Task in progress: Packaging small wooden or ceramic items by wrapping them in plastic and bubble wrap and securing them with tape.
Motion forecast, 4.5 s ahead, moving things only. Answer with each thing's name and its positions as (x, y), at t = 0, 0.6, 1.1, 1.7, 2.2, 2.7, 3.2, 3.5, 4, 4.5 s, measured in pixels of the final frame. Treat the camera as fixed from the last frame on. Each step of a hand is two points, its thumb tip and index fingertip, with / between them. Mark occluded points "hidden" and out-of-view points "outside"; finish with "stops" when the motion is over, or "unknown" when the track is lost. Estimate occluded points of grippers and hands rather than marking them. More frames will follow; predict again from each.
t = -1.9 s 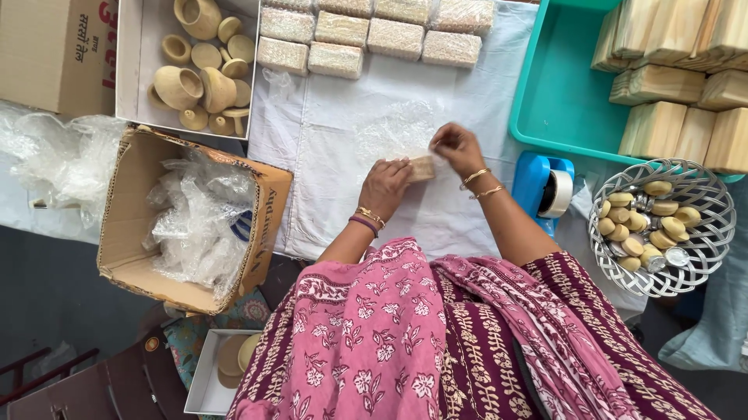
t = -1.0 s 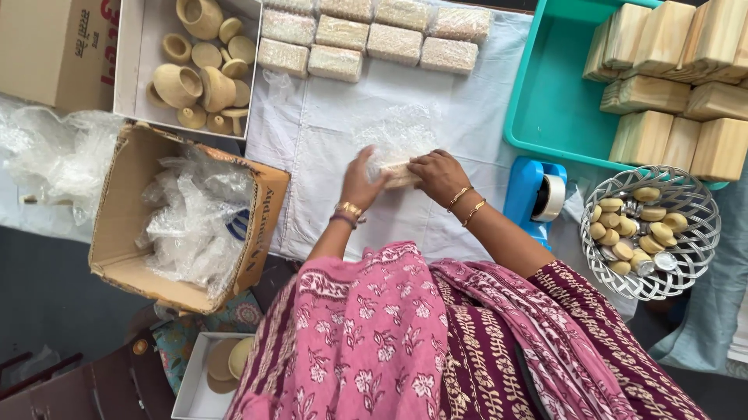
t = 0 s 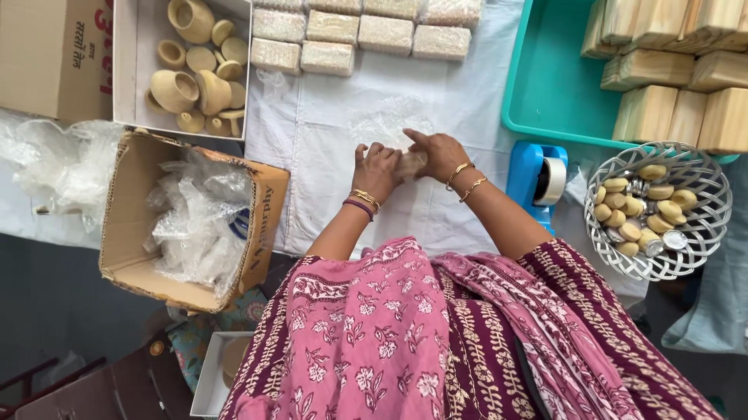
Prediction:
small wooden block: (408, 163) (408, 164) (407, 164) (409, 166) (407, 168) (412, 176) (411, 172) (405, 172) (402, 177) (396, 162)
clear bubble wrap sheet: (392, 131) (407, 133) (403, 134) (406, 139) (401, 138) stops
strip of clear tape: hidden hidden (542, 216) (536, 249) hidden hidden hidden hidden hidden hidden
left hand: (401, 181)/(400, 153) (401, 183)/(401, 154) (399, 183)/(399, 154) (402, 187)/(400, 156) (402, 189)/(399, 159) (405, 191)/(401, 161) (404, 191)/(403, 163) (403, 191)/(400, 159) (406, 189)/(391, 136) (390, 181)/(381, 155)
right hand: (417, 180)/(404, 131) (548, 245)/(549, 242) (541, 225)/(541, 225) (538, 256)/(533, 255) (481, 217)/(484, 212) (408, 163)/(405, 163) (409, 154)/(413, 135) (411, 163)/(409, 155) (409, 196)/(399, 165) (405, 171)/(402, 151)

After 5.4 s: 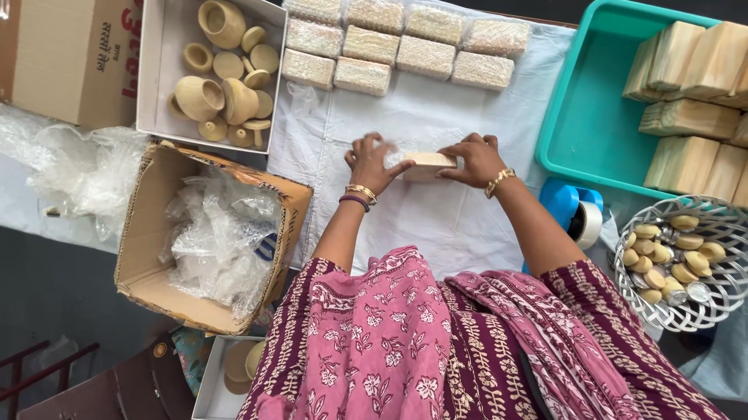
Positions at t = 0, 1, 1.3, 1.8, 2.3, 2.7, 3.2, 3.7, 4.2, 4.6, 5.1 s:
small wooden block: (428, 165) (442, 154) (445, 169) (432, 161) (426, 171) (427, 169) (430, 153) (429, 158) (439, 151) (429, 150) (430, 146)
clear bubble wrap sheet: (425, 157) (442, 154) (445, 173) (432, 159) (426, 170) (427, 169) (430, 153) (429, 158) (439, 151) (432, 150) (433, 146)
left hand: (415, 171)/(395, 155) (429, 185)/(428, 138) (433, 184)/(432, 154) (422, 168)/(419, 154) (416, 173)/(415, 166) (411, 182)/(413, 169) (409, 153)/(409, 152) (425, 172)/(417, 144) (428, 168)/(426, 150) (424, 166)/(423, 146) (423, 165)/(424, 144)
right hand: (438, 179)/(441, 156) (459, 151)/(457, 145) (458, 154)/(455, 159) (444, 174)/(441, 150) (441, 179)/(441, 171) (443, 179)/(443, 174) (449, 151)/(448, 151) (443, 171)/(444, 151) (452, 165)/(453, 149) (583, 263)/(588, 263) (574, 282)/(573, 280)

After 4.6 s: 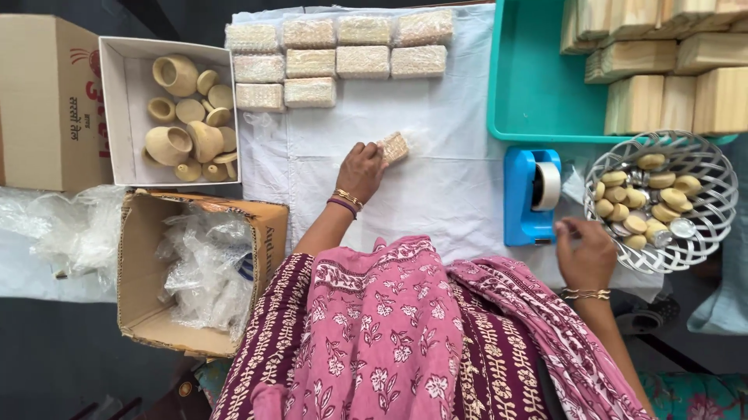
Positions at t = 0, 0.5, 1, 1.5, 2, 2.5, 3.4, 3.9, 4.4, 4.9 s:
strip of clear tape: hidden (553, 221) (488, 190) (418, 158) (393, 149) hidden hidden hidden hidden hidden
right hand: (557, 223)/(562, 222) (557, 243)/(556, 242) (548, 263)/(555, 265) (429, 162)/(436, 167) (393, 141)/(404, 148) (395, 150)/(420, 171) (408, 118)/(421, 117) (413, 159)/(410, 155) (556, 227)/(562, 227) (567, 231)/(567, 234)

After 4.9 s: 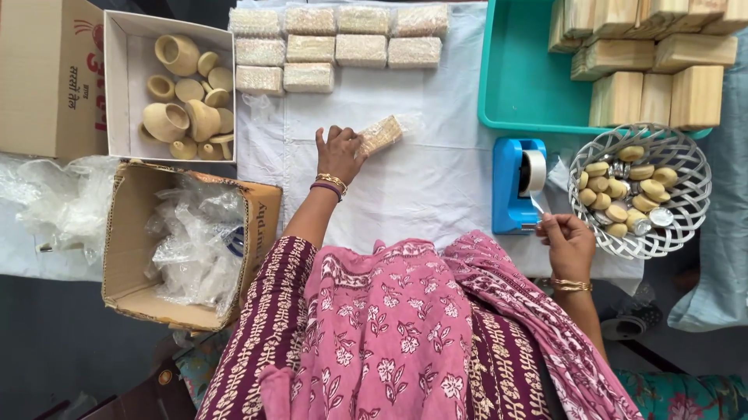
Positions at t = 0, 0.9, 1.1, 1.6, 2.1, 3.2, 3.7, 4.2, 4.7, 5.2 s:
small wooden block: (379, 135) (376, 138) (374, 138) (374, 138) (371, 133) (375, 177) (383, 181) (386, 181) (384, 178) (386, 174)
clear bubble wrap sheet: (382, 134) (378, 137) (374, 137) (374, 138) (373, 132) (374, 173) (380, 173) (382, 173) (382, 170) (385, 166)
strip of clear tape: (538, 208) (394, 154) (364, 142) hidden hidden hidden hidden hidden hidden hidden
left hand: (366, 159)/(362, 142) (369, 162)/(360, 146) (368, 161)/(359, 147) (367, 161)/(359, 148) (367, 162)/(359, 148) (361, 157)/(370, 156) (371, 159)/(374, 157) (380, 160)/(380, 156) (375, 158)/(380, 149) (377, 155)/(382, 150)
right hand: (543, 218)/(543, 221) (425, 178)/(430, 179) (365, 138)/(371, 142) (367, 135)/(389, 128) (379, 160)/(375, 142) (377, 176)/(382, 153) (384, 167)/(386, 163) (386, 162)/(387, 151) (385, 170)/(377, 158) (385, 169)/(392, 138)

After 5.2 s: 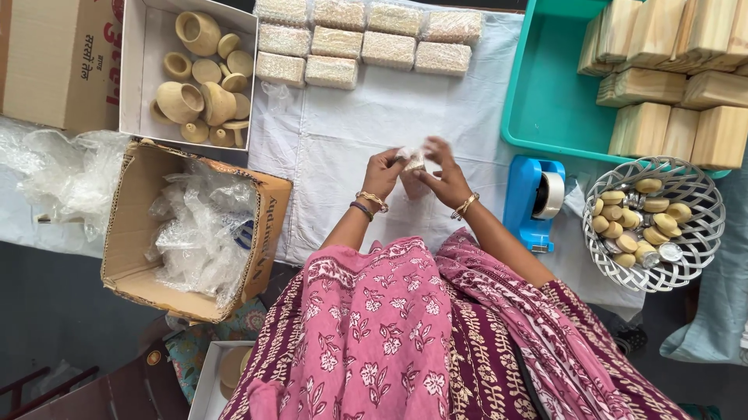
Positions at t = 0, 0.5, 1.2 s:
clear bubble wrap sheet: (415, 170) (414, 174) (418, 186)
right hand: (415, 174)/(426, 143) (412, 171)/(412, 150) (413, 153)/(412, 148)

